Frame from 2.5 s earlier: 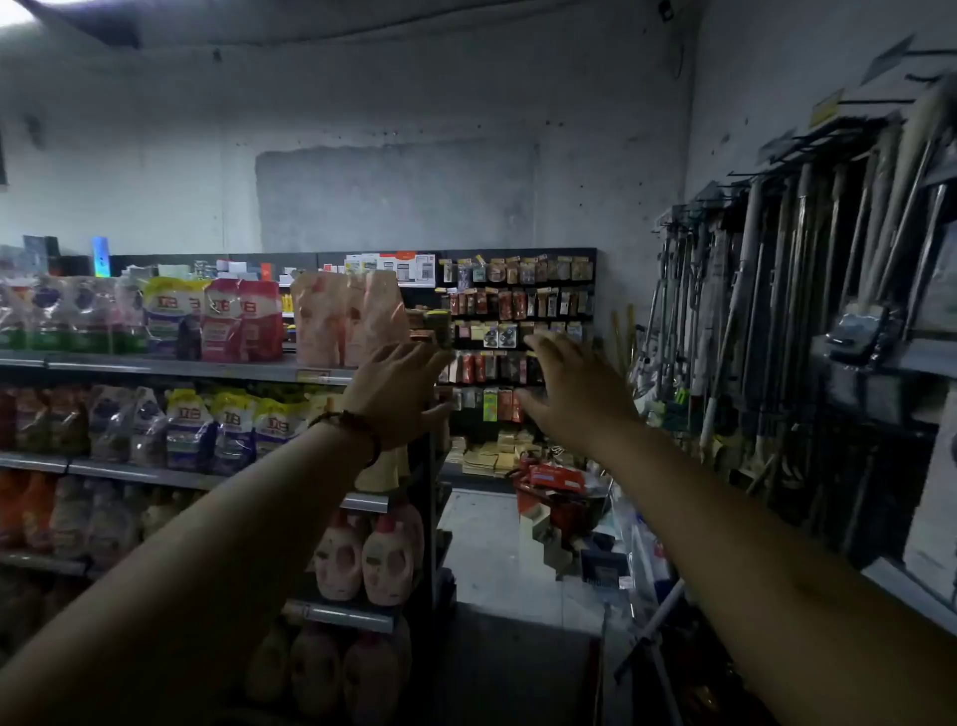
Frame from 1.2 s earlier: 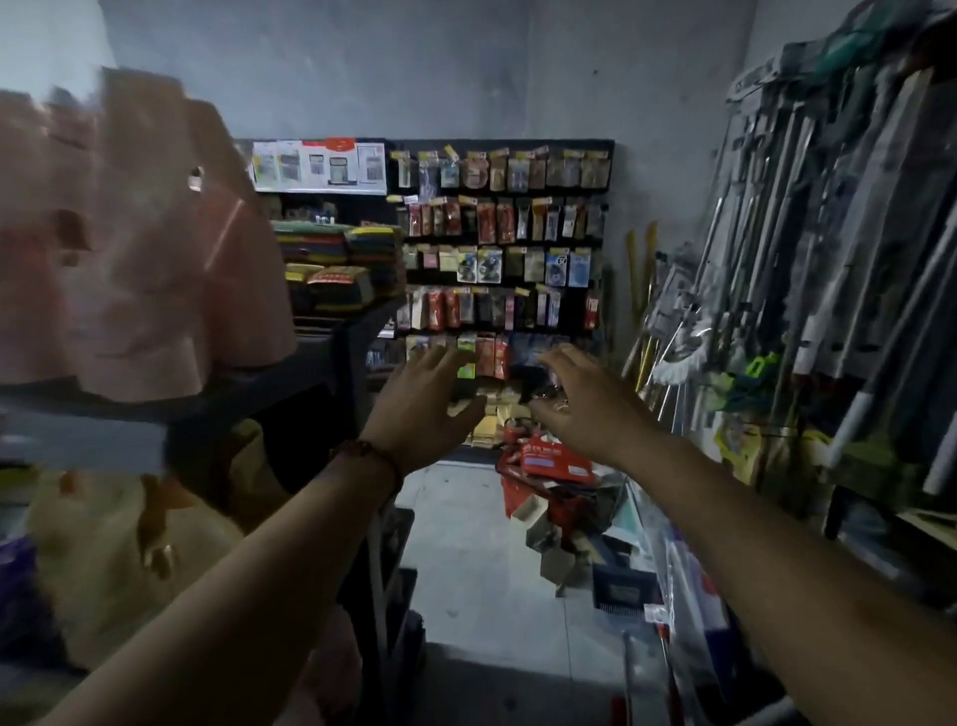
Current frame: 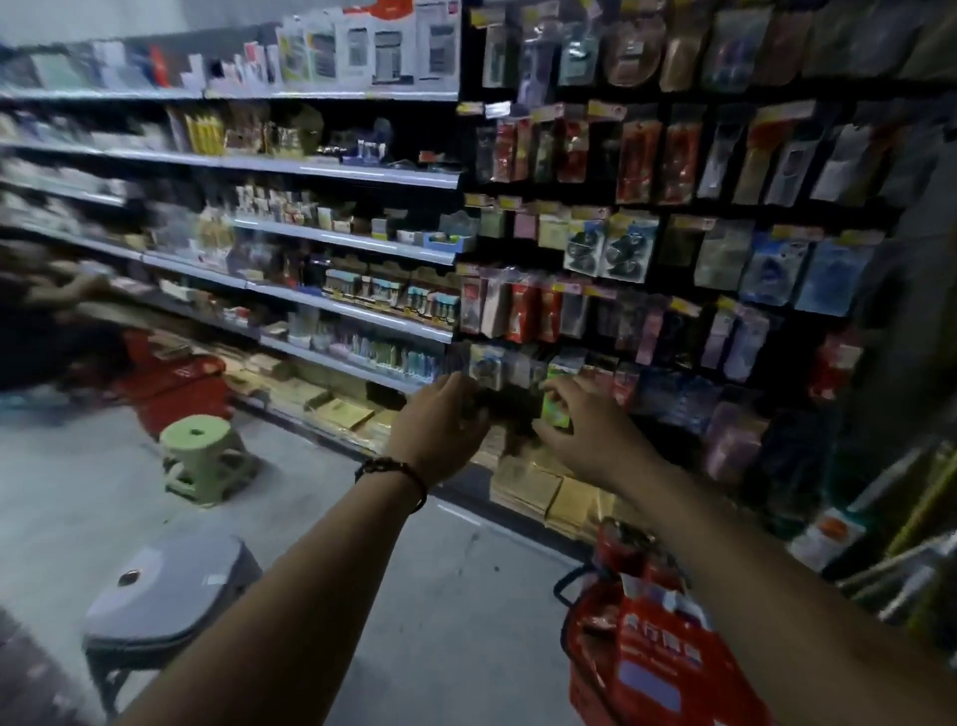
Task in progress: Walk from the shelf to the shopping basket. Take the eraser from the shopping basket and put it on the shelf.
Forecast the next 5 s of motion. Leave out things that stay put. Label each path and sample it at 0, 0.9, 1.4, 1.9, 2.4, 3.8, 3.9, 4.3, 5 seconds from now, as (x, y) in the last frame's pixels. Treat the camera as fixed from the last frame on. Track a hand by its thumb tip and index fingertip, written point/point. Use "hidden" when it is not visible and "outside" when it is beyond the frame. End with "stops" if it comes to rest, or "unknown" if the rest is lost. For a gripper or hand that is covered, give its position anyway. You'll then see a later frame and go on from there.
left hand: (488, 412)/(481, 394) (278, 301)/(269, 297) (241, 276)/(231, 274) (188, 277)/(178, 276) (150, 281)/(141, 283) (163, 388)/(157, 389) (164, 385)/(157, 386) (163, 381)/(156, 381) (175, 410)/(165, 410)
right hand: (533, 417)/(539, 384) (303, 296)/(303, 287) (260, 271)/(256, 264) (204, 278)/(202, 272) (180, 286)/(181, 282) (178, 378)/(179, 372) (178, 377)/(180, 370) (179, 374)/(180, 366) (196, 401)/(185, 399)

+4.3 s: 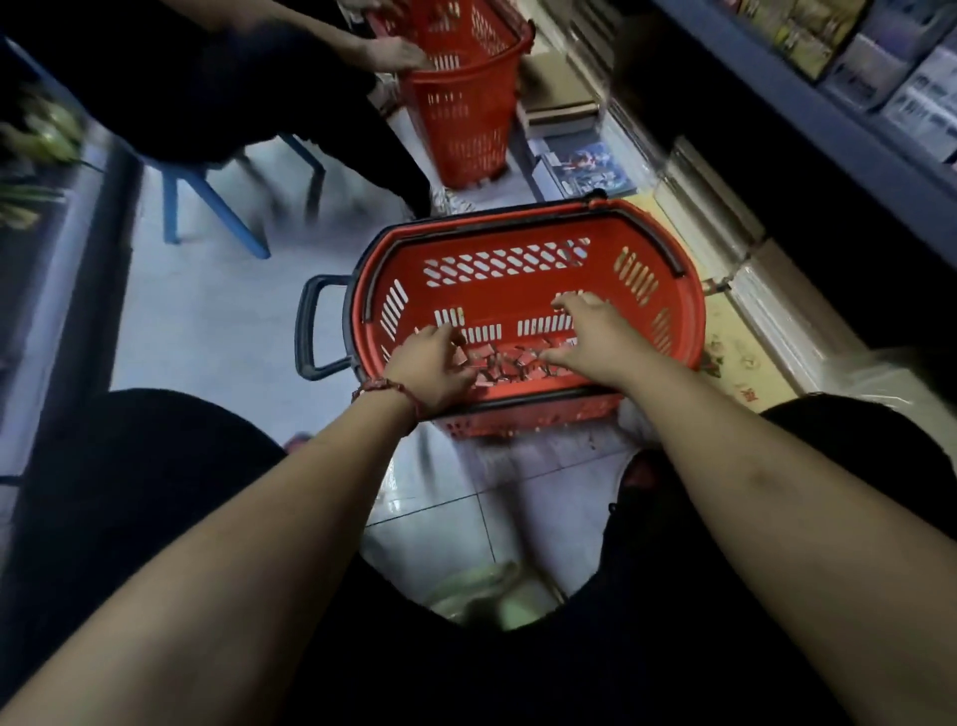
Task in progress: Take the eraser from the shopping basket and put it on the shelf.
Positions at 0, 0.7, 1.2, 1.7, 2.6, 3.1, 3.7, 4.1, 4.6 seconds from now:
left hand: (479, 365)/(462, 343) (496, 372)/(479, 341) (486, 424)/(487, 359) (484, 409)/(492, 383) (481, 413)/(488, 371) (487, 411)/(493, 383) (489, 397)/(492, 366) stops
right hand: (540, 355)/(555, 303) (551, 387)/(530, 341) (526, 415)/(494, 367) (537, 421)/(505, 393) (530, 425)/(498, 412) (532, 415)/(510, 400) (526, 397)/(510, 373) (521, 418)/(510, 387) (532, 404)/(515, 387)

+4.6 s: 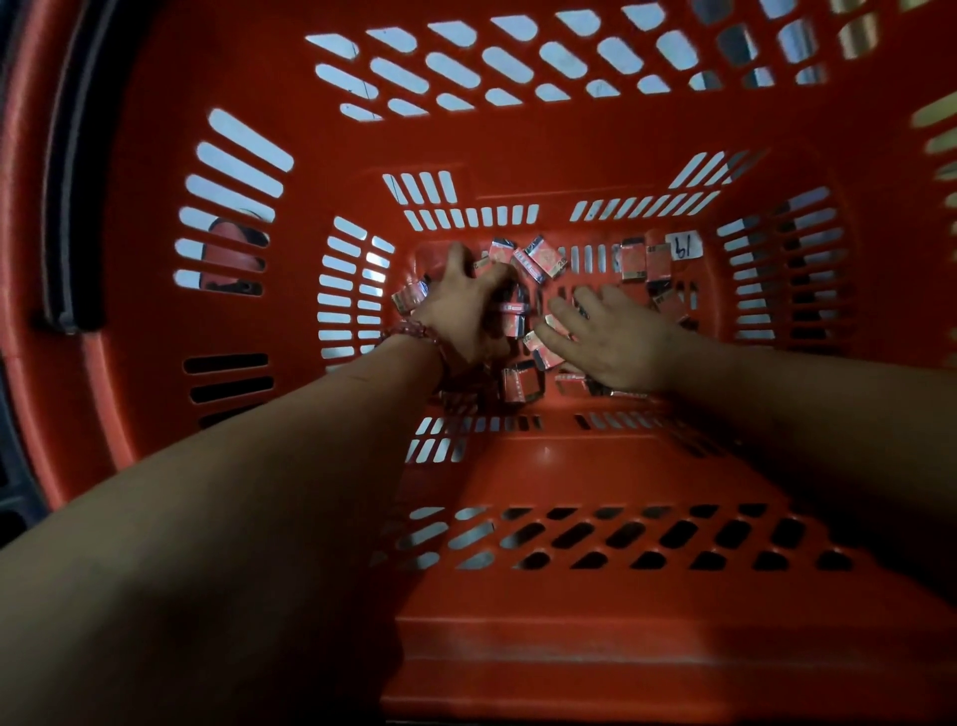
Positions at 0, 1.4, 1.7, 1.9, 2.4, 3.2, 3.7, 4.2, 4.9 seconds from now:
handful of red erasers: (510, 316) (502, 254) (560, 219) (876, 164) hidden hidden hidden hidden hidden
handful of red erasers: (556, 332) (611, 239) (804, 190) hidden hidden hidden hidden hidden hidden
left hand: (509, 347)/(509, 273) (500, 311)/(513, 204) (550, 334)/(595, 131) unknown
right hand: (577, 347)/(548, 310) (620, 286)/(627, 215) (779, 286)/(852, 150) unknown

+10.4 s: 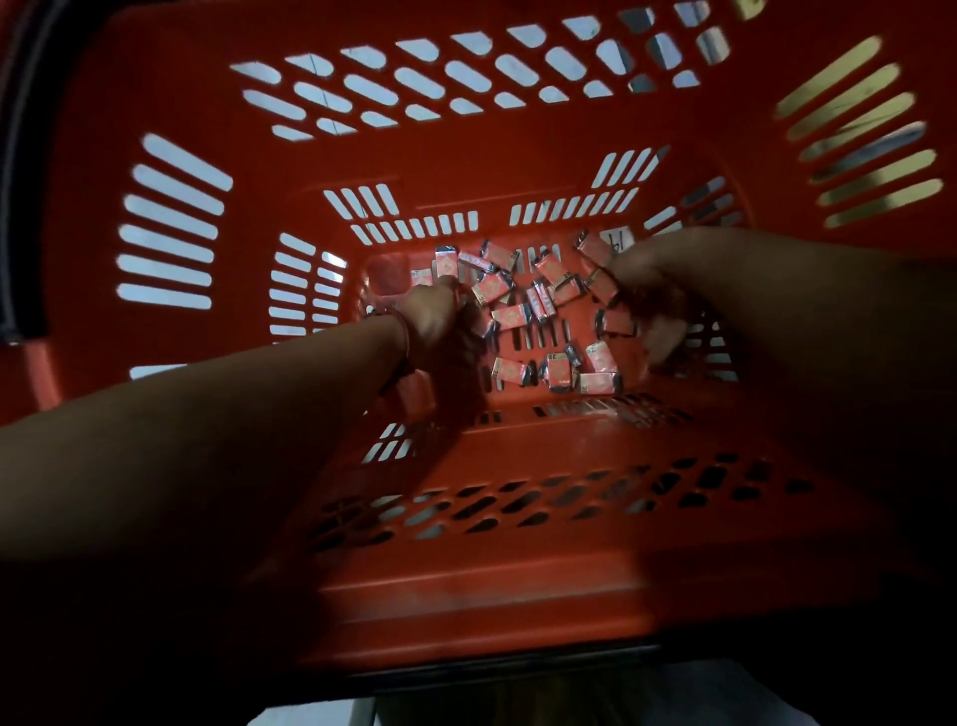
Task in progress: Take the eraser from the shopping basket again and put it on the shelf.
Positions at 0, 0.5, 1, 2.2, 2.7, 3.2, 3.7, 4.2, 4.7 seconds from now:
handful of red erasers: hidden hidden hidden (484, 322) (494, 338) (495, 338) (500, 337) (498, 331) (498, 325)
handful of red erasers: hidden hidden hidden (543, 273) (539, 288) (559, 276) (556, 289) (567, 274) (561, 269)

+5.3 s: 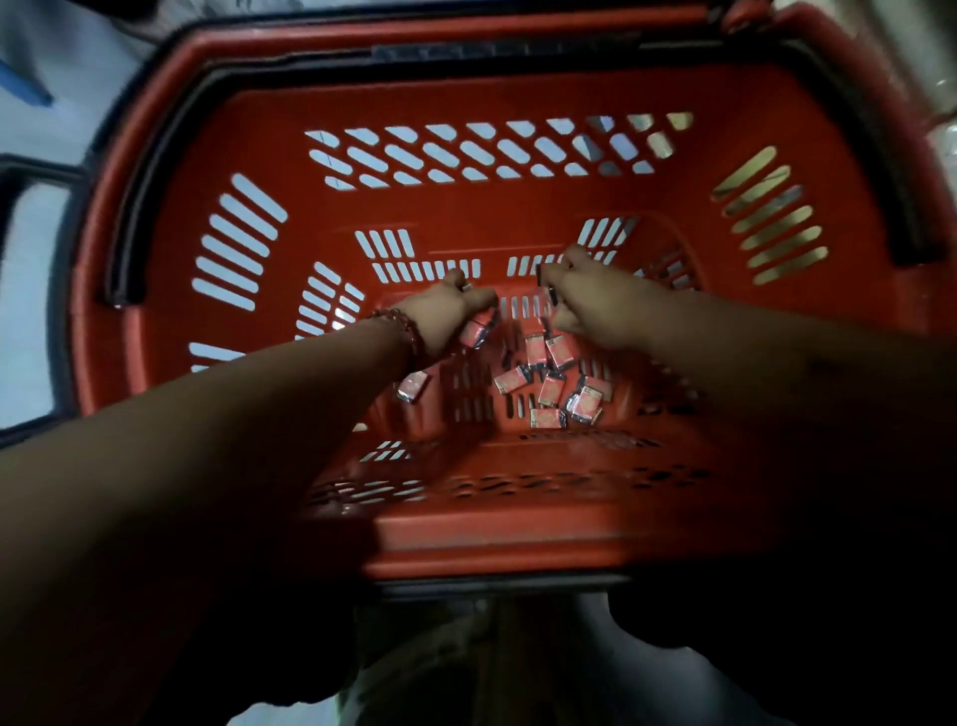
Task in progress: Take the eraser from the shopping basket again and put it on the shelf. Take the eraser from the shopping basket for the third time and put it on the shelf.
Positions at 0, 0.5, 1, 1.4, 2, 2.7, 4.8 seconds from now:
handful of red erasers: (477, 328) (575, 160) hidden hidden hidden hidden hidden
handful of red erasers: (553, 287) (840, 140) hidden hidden hidden hidden hidden
left hand: (465, 327)/(492, 295) (555, 224)/(600, 100) unknown
right hand: (556, 313)/(549, 291) (799, 216)/(791, 185) unknown

